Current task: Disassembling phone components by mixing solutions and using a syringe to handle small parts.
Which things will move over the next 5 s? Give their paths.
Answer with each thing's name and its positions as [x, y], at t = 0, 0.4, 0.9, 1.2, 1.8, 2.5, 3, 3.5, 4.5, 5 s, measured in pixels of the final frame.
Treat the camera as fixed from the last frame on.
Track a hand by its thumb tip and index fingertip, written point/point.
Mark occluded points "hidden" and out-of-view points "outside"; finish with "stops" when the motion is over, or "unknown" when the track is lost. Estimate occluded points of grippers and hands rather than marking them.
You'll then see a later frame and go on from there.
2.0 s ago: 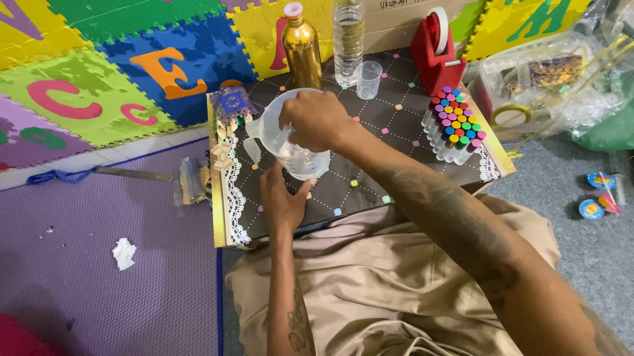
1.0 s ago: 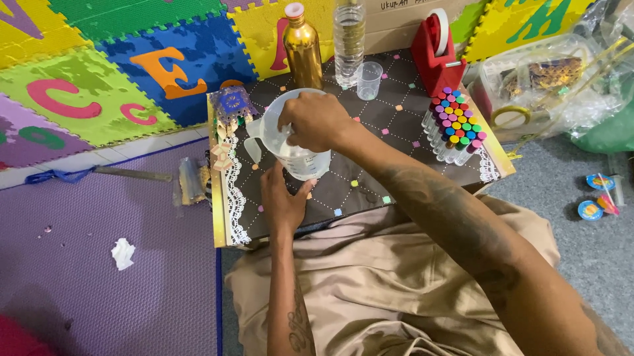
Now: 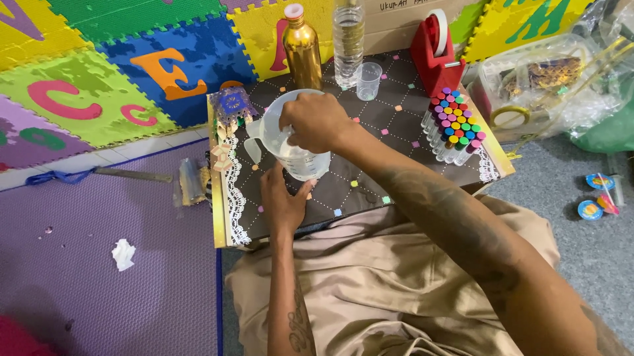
clear plastic syringe: [289, 135] [287, 139] [286, 136] [288, 137] [286, 137] [296, 146] [288, 139] [295, 146] [291, 136] [291, 136]
right hand: [293, 139]/[288, 128] [287, 147]/[283, 138] [289, 143]/[286, 132] [290, 149]/[287, 138] [288, 146]/[283, 135] [300, 137]/[295, 124] [292, 138]/[283, 128] [303, 132]/[301, 122] [293, 147]/[290, 136] [290, 149]/[286, 141]

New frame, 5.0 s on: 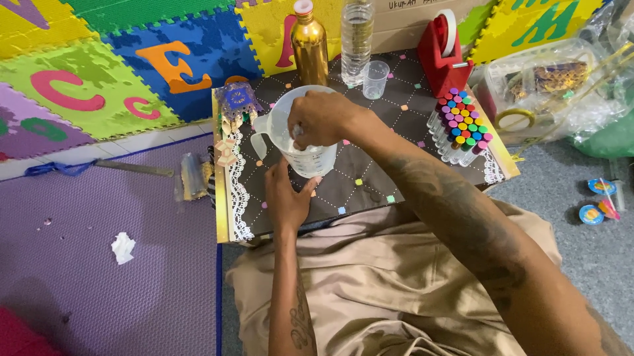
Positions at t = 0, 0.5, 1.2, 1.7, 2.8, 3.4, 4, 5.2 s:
clear plastic syringe: [297, 133] [296, 134] [296, 131] [296, 133] [297, 135] [293, 130] [295, 126] [313, 137]
left hand: [317, 179]/[288, 153] [317, 179]/[286, 153] [317, 180]/[287, 155] [316, 179]/[288, 156] [317, 181]/[287, 153] [272, 129]/[273, 106] [323, 159]/[259, 103] [317, 174]/[279, 123]
right hand: [295, 146]/[292, 137] [299, 146]/[296, 136] [298, 137]/[295, 124] [297, 146]/[293, 139] [300, 147]/[296, 138] [291, 140]/[289, 131] [296, 136]/[291, 129] [317, 144]/[311, 137]

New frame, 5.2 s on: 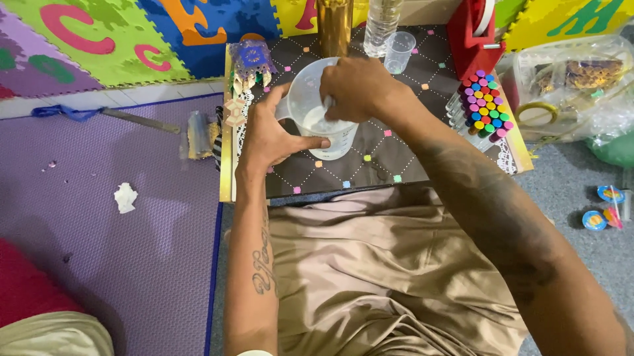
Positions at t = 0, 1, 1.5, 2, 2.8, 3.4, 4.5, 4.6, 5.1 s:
clear plastic measuring jug: [321, 111] [330, 125] [331, 129] stops
clear plastic syringe: [328, 105] [330, 127] [322, 137] [324, 134] [327, 128] [324, 131] [327, 135] [333, 133] [314, 132]
left hand: [328, 143]/[296, 85] [333, 165]/[307, 102] [335, 172]/[309, 108] stops
right hand: [331, 113]/[326, 106] [333, 142]/[328, 131] [323, 150]/[321, 141] [321, 145]/[319, 137] [336, 128]/[332, 119] [320, 143]/[316, 134] [327, 150]/[324, 144] [338, 136]/[333, 130] [316, 135]/[311, 127]

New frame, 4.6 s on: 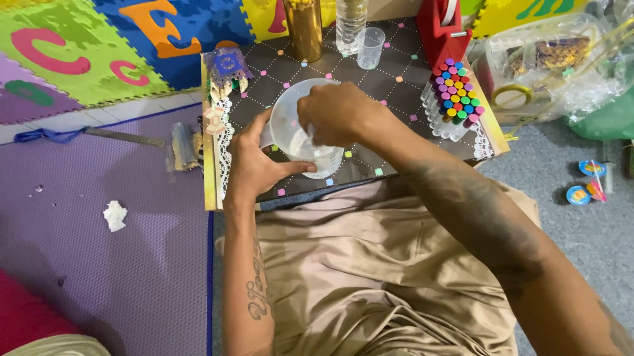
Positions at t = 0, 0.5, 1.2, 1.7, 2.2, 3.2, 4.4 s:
clear plastic syringe: [310, 133] [291, 134] [305, 129] [297, 136] [290, 131] [297, 133] hidden
right hand: [315, 136]/[310, 130] [293, 137]/[287, 129] [310, 125]/[307, 115] [299, 150]/[296, 143] [291, 140]/[285, 131] [297, 148]/[294, 139] [310, 126]/[306, 114]

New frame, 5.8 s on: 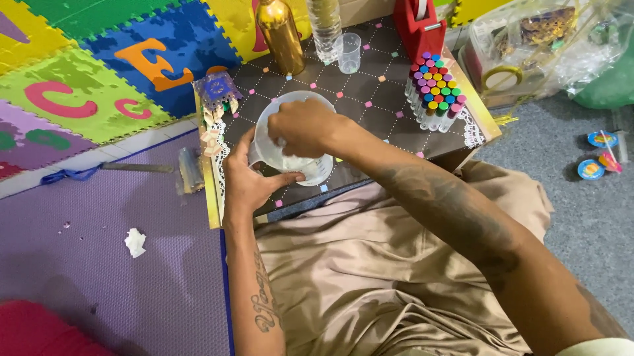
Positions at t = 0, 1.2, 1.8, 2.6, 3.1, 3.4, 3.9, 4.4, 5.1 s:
clear plastic syringe: hidden hidden hidden hidden hidden hidden [291, 134] [330, 130] [330, 134]
right hand: [289, 148]/[282, 139] [305, 131]/[297, 121] [297, 134]/[292, 123] [289, 138]/[282, 128] [290, 139]/[284, 128] [302, 134]/[295, 123] [291, 137]/[289, 130] [336, 136]/[330, 123] [338, 137]/[330, 124]

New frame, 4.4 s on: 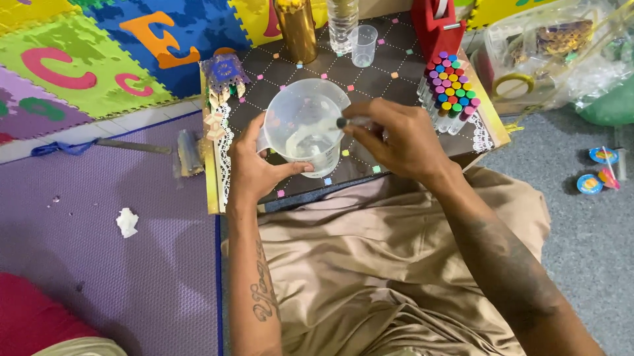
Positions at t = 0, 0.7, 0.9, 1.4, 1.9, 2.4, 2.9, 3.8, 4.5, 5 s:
clear plastic measuring jug: [307, 128] [307, 127] [307, 127] [308, 126] [299, 111] [292, 95] [289, 88] [277, 76] stops
clear plastic syringe: [343, 123] [344, 127] [346, 123] [348, 117] [336, 102] [326, 85] [323, 70] [312, 54] [319, 70] [322, 71]
left hand: [310, 167]/[271, 112] [311, 167]/[270, 114] [311, 166]/[268, 114] [312, 169]/[270, 116] [308, 149]/[263, 98] [303, 133]/[258, 83] [296, 119]/[252, 75] [287, 102]/[242, 62] [289, 102]/[242, 60] [293, 103]/[219, 52]
right hand: [348, 130]/[344, 116] [351, 131]/[344, 117] [355, 133]/[352, 117] [364, 127]/[361, 112] [346, 111]/[347, 99] [331, 91]/[334, 79] [315, 69]/[324, 64] [312, 63]/[315, 44] [318, 78]/[317, 64] [334, 66]/[322, 60]

